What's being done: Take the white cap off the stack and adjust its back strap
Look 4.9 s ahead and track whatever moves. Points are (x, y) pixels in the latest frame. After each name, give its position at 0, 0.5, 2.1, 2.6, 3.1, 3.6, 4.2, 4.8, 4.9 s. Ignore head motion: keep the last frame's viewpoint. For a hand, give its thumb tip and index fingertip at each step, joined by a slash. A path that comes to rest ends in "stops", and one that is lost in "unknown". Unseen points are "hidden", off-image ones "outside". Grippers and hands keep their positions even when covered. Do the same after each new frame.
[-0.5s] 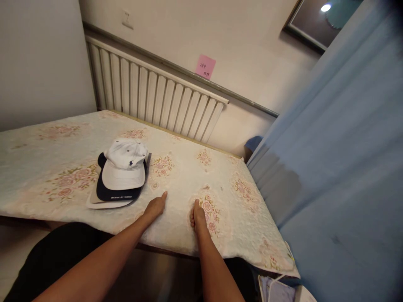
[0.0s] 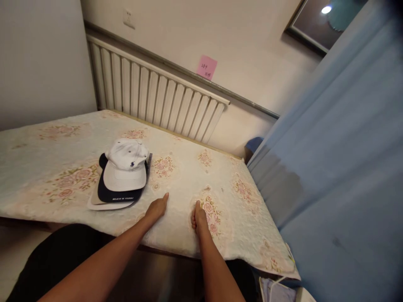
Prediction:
white baseball cap: (126, 163) (126, 163) (138, 161) (160, 187) (161, 203) (161, 210) (159, 211) stops
left hand: (168, 193)/(167, 210) (166, 195)/(165, 209) (157, 190)/(160, 196) (150, 180)/(162, 182) (155, 192)/(162, 189) (155, 193)/(164, 188) (155, 196)/(164, 190) (155, 194)/(164, 192) (155, 197)/(164, 194)

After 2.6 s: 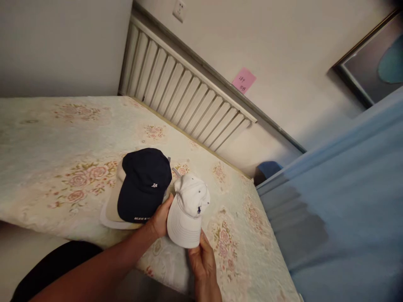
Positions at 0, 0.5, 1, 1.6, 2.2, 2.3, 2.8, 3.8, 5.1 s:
white baseball cap: (188, 208) (194, 234) (195, 244) (192, 244) (188, 243) (188, 244) (197, 267) (217, 263) (216, 241)
left hand: (177, 195)/(191, 202) (186, 215)/(194, 213) (187, 219)/(197, 212) (188, 223)/(196, 215) (189, 221)/(196, 217) (188, 223)/(195, 220) (188, 253)/(201, 260) (229, 261)/(237, 260) (231, 238)/(226, 216)
right hand: (199, 233)/(198, 224) (209, 247)/(206, 231) (209, 249)/(205, 231) (205, 242)/(203, 229) (198, 242)/(200, 229) (198, 243)/(200, 229) (210, 250)/(208, 239) (232, 277)/(222, 265) outside/(222, 270)

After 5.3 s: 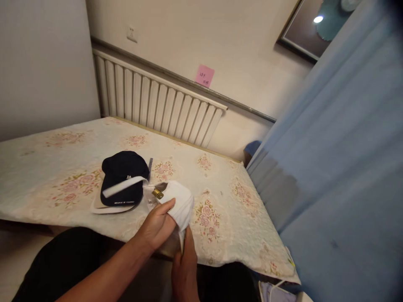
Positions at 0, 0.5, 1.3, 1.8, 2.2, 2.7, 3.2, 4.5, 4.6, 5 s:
white baseball cap: (177, 206) (184, 212) (183, 217) (181, 225) (181, 238) (179, 238) (180, 238) (186, 204) (186, 204) (183, 216)
left hand: (179, 199)/(182, 188) (184, 204)/(189, 196) (190, 212)/(195, 210) (184, 246)/(188, 246) (163, 231)/(173, 219) (170, 221)/(178, 221) (169, 210)/(168, 207) (165, 193)/(167, 196) (166, 194)/(169, 196) (170, 202)/(172, 203)
right hand: (181, 249)/(187, 224) (184, 240)/(192, 219) (193, 230)/(194, 211) (201, 226)/(198, 211) (202, 226)/(199, 213) (202, 226)/(197, 213) (206, 222)/(201, 213) (216, 206)/(212, 203) (215, 208)/(212, 206) (207, 215)/(210, 207)

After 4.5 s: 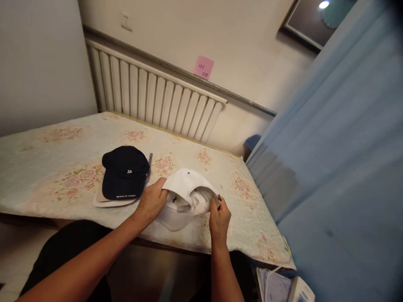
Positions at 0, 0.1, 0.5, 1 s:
white baseball cap: (186, 196) (186, 196) (184, 208) (177, 219)
left hand: (165, 187)/(168, 190) (166, 187)/(169, 190) (170, 195)/(172, 196) (175, 205)/(177, 204)
right hand: (215, 198)/(212, 195) (215, 200)/(212, 199) (207, 206)/(210, 199) (193, 210)/(192, 196)

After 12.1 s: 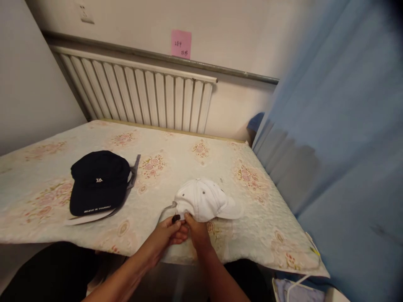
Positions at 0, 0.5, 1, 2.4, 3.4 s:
left hand: (184, 223)/(184, 224) (160, 227)/(165, 218) (166, 227)/(167, 230) (183, 216)/(183, 219) (179, 216)/(177, 229)
right hand: (186, 213)/(186, 207) (187, 212)/(183, 213) (188, 212)/(184, 216) (187, 216)/(188, 210) (190, 216)/(188, 223)

